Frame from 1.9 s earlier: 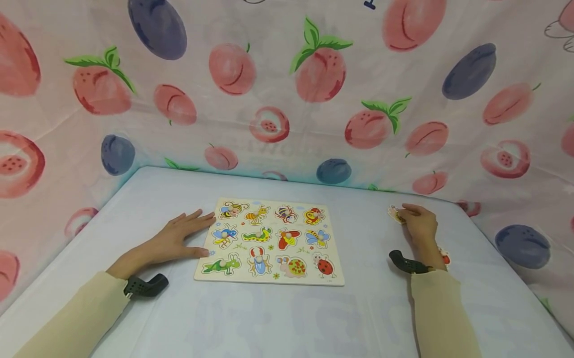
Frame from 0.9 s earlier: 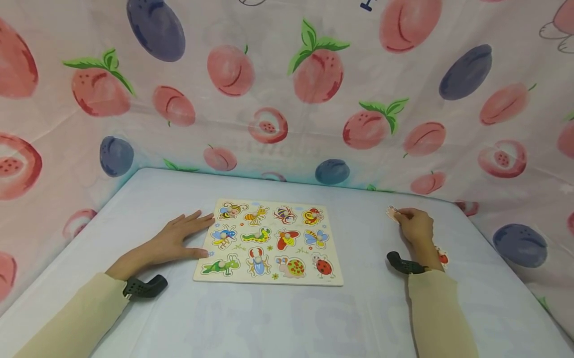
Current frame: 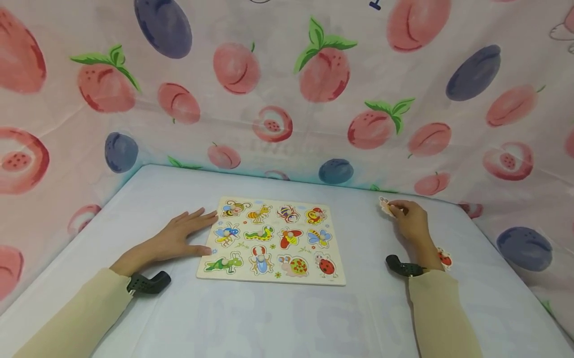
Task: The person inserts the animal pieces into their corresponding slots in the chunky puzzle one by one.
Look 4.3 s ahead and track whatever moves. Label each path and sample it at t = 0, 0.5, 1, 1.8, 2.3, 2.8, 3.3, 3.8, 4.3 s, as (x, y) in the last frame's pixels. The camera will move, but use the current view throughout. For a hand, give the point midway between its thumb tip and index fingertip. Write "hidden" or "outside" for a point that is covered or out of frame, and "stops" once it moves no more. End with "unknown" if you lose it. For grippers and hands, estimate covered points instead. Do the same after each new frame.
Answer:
snail puzzle piece: (387, 207) (381, 201) (371, 192) (332, 210) (316, 230) (304, 245) (298, 257) (296, 260) (293, 264)
right hand: (393, 205) (386, 199) (375, 191) (337, 209) (319, 229) (308, 243) (301, 253) (300, 256) (297, 262)

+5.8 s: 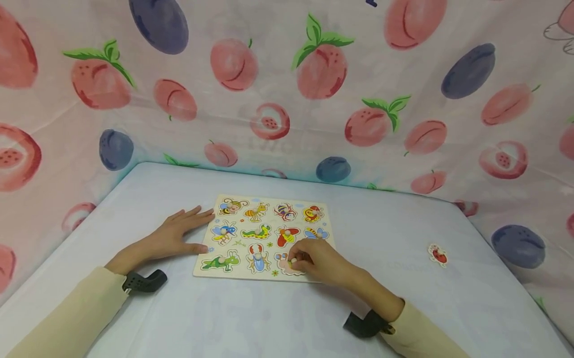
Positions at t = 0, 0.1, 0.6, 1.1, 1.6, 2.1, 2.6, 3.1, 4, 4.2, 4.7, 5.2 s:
right hand: (293, 265) (293, 265) (294, 264) (293, 263) (293, 264) (289, 267) (298, 253) (338, 225) (423, 235) (429, 236) (444, 241) (441, 248)

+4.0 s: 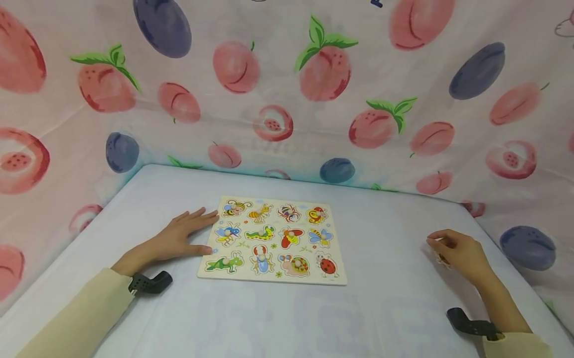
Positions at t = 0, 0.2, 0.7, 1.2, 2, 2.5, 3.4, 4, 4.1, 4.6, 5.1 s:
red ladybug puzzle piece: (443, 259) (443, 259) (443, 259) (443, 257) (443, 258) (443, 257) (416, 245) (398, 244) (395, 244) (377, 243) (361, 245)
right hand: (428, 238) (434, 239) (449, 244) (447, 251) (444, 252) (444, 251) (417, 241) (397, 239) (394, 239) (376, 240) (359, 241)

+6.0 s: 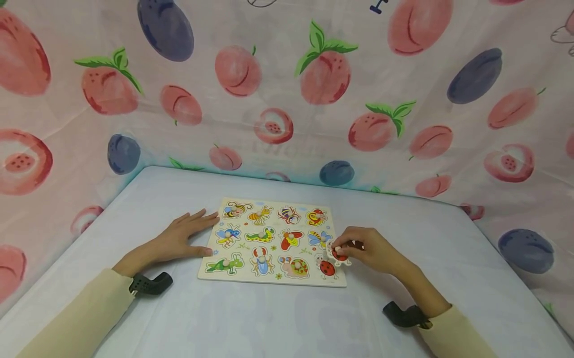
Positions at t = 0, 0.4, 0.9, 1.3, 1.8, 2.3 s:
red ladybug puzzle piece: (338, 254) (331, 260) (327, 265) stops
right hand: (336, 250) (330, 256) (325, 263) stops

